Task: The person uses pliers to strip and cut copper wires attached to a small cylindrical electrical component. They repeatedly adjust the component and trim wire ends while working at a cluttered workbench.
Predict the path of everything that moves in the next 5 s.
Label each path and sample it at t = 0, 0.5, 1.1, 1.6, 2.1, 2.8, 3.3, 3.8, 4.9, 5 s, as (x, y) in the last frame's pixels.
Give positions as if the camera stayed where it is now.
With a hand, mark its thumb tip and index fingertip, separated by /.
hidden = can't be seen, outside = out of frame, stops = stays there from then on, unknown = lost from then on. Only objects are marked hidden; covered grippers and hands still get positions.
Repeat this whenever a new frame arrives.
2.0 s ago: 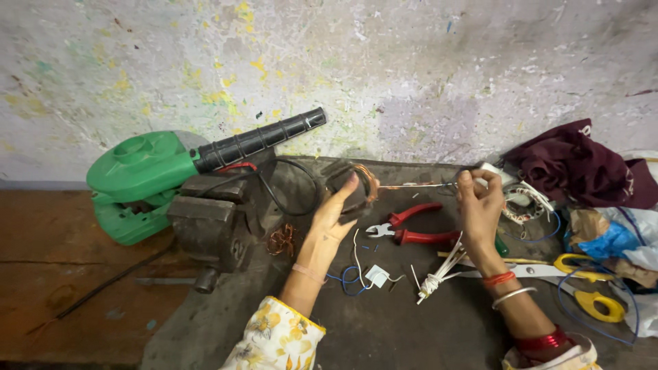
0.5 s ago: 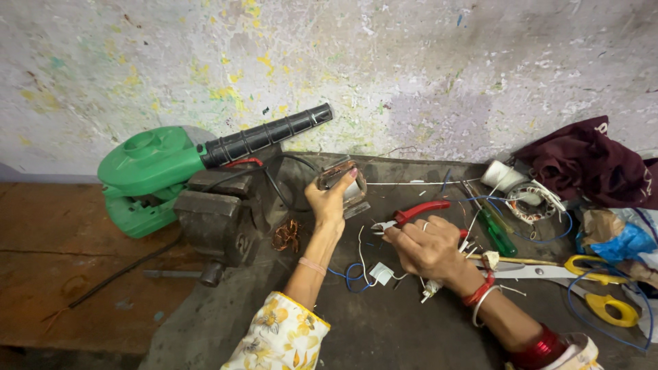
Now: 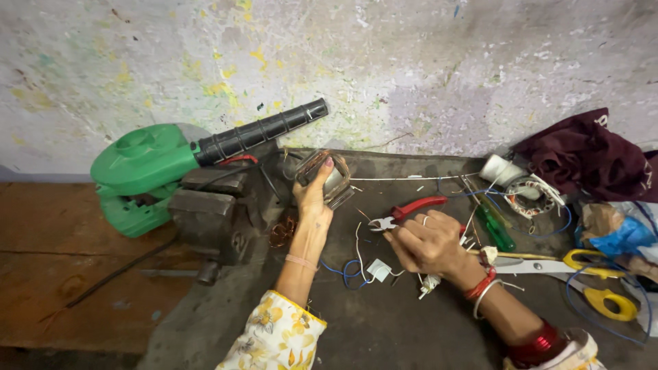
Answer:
small metal motor stator with copper wire windings: (328, 180) (345, 192) (339, 187) (345, 189) (361, 199) (364, 194) (354, 191) (360, 197) (364, 196) (366, 195)
left hand: (330, 163)/(320, 157) (357, 177)/(348, 170) (346, 175)/(338, 168) (348, 175)/(355, 176) (376, 188)/(372, 180) (379, 182)/(374, 169) (365, 175)/(342, 165) (368, 186)/(357, 168) (366, 191)/(367, 165) (364, 199)/(368, 167)
right hand: (390, 232)/(411, 244) (418, 203)/(426, 203) (427, 204)/(446, 192) (393, 220)/(393, 202) (399, 212)/(401, 204) (396, 220)/(395, 216) (381, 233)/(379, 230) (399, 212)/(398, 211) (402, 203)/(407, 200) (403, 202)/(410, 196)

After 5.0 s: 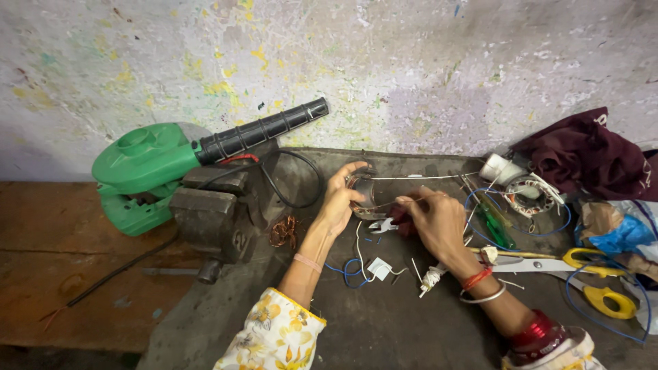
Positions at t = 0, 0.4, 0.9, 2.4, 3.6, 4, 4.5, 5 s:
left hand: (363, 198)/(367, 166) (381, 209)/(372, 163) (390, 208)/(379, 170) (383, 205)/(383, 191) (384, 206)/(384, 194) (374, 197)/(378, 189) (363, 171)/(381, 178) (347, 165)/(374, 174)
right hand: (401, 201)/(409, 195) (405, 196)/(419, 191) (420, 202)/(421, 171) (434, 191)/(437, 160) (422, 160)/(414, 149) (458, 159)/(468, 150) (441, 162)/(444, 154) (389, 215)/(379, 209)

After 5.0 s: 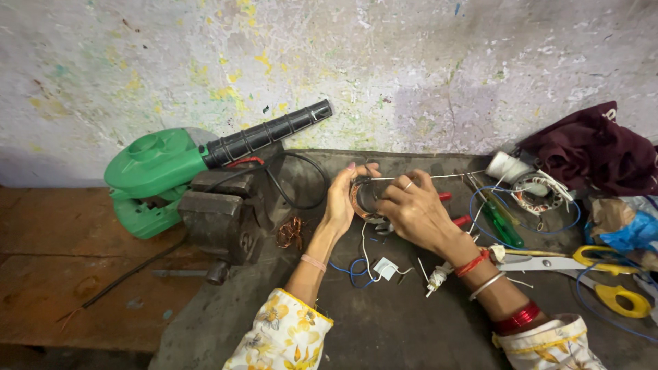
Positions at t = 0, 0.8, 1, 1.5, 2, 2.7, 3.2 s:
small metal motor stator with copper wire windings: (370, 197) (384, 189) (387, 188) (380, 189) (380, 189) (373, 190) (373, 191)
left hand: (348, 164)/(374, 173) (372, 198)/(371, 164) (380, 204)/(377, 164) (384, 213)/(390, 163) (394, 214)/(389, 168) (383, 208)/(380, 175) (376, 205)/(386, 176)
right hand: (390, 213)/(380, 207) (405, 182)/(411, 178) (395, 191)/(398, 182) (382, 208)/(386, 203) (406, 184)/(402, 181) (396, 187)/(400, 187) (410, 175)/(417, 178)

